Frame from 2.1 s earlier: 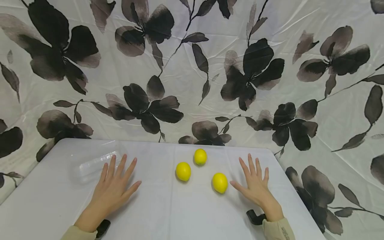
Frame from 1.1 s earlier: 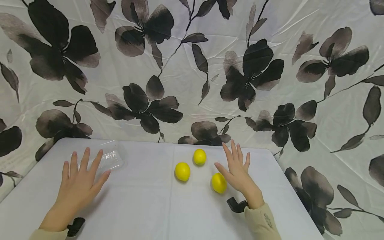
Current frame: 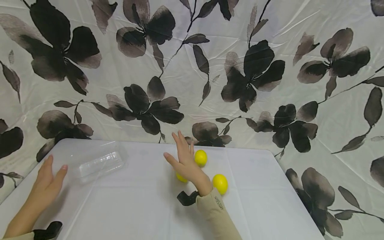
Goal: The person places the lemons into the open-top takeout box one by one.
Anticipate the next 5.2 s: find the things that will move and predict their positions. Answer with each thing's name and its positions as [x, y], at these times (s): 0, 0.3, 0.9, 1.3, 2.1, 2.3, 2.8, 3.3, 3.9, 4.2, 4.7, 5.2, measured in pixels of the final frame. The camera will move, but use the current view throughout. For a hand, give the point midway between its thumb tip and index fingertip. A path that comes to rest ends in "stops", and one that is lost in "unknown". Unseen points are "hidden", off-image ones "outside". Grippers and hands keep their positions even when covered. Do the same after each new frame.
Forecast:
clear plastic takeout box: [98, 163] [98, 163] [98, 163] [98, 164] [103, 166] [106, 167] [118, 172] [127, 181] [140, 188] [145, 189] [151, 187] [156, 186]
left hand: [53, 160] [51, 163] [56, 167] [63, 170] [69, 169] [74, 168] [88, 171] [103, 169] [123, 166] [131, 166] [140, 163] [149, 162]
right hand: [164, 142] [152, 140] [131, 149] [124, 154] [126, 160] [130, 161] [140, 169] [149, 181] [161, 196] [169, 202] [180, 195] [176, 194]

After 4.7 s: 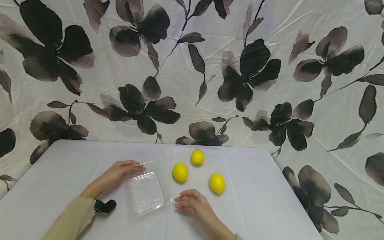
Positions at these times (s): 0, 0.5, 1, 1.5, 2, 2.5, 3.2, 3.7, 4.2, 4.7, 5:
yellow lemon: [180, 172] [180, 172] [180, 172] [180, 172] [180, 172] [180, 172] [181, 172] [180, 175] [181, 175] [182, 169] [181, 164]
left hand: [136, 164] [145, 163] [149, 160] [136, 154] [129, 182] [134, 189] stops
right hand: [176, 195] [173, 194] [170, 189] [181, 159] [177, 163] [174, 170] [175, 171] [173, 173] [173, 173] [175, 165] [172, 160]

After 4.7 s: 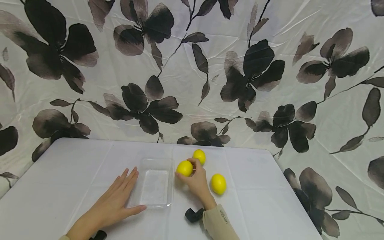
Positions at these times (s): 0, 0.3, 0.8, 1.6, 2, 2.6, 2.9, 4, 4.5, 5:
yellow lemon: [184, 169] [183, 164] [169, 158] [152, 174] [150, 175] [150, 172] [150, 174] [158, 185] stops
right hand: [176, 165] [174, 160] [160, 155] [144, 172] [145, 175] [150, 166] [149, 167] [159, 165] [188, 159] [207, 167]

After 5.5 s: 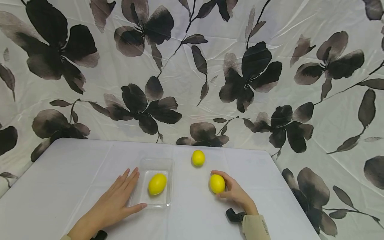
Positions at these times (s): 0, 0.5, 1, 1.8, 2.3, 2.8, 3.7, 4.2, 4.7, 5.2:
yellow lemon: [217, 184] [216, 182] [215, 180] [199, 166] [184, 158] [167, 157] [149, 170] [148, 173] [150, 174] [152, 174]
right hand: [209, 182] [207, 181] [206, 177] [191, 164] [176, 154] [159, 154] [144, 168] [144, 170] [146, 169] [151, 159]

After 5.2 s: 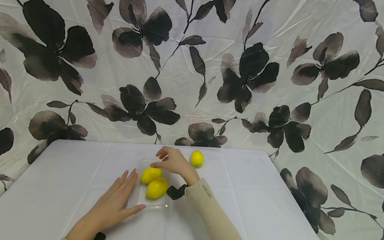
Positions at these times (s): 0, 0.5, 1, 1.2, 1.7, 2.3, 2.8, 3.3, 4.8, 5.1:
yellow lemon: [197, 159] [197, 159] [196, 159] [197, 159] [197, 159] [194, 163] [189, 160] [171, 163] [143, 194] [143, 196]
right hand: [150, 160] [177, 144] [190, 153] [192, 156] [191, 158] [187, 163] [183, 159] [164, 163] [134, 193] [134, 195]

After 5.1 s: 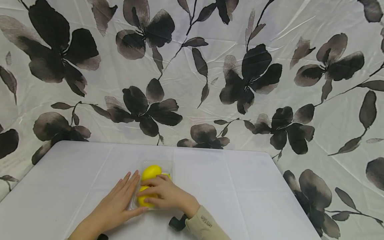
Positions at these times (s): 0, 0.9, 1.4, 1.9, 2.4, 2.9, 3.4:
yellow lemon: [165, 179] [165, 179] [160, 186] [157, 189] [159, 189] [160, 188] hidden
right hand: [136, 196] [138, 191] [152, 187] [148, 186] [153, 190] [155, 185] unknown

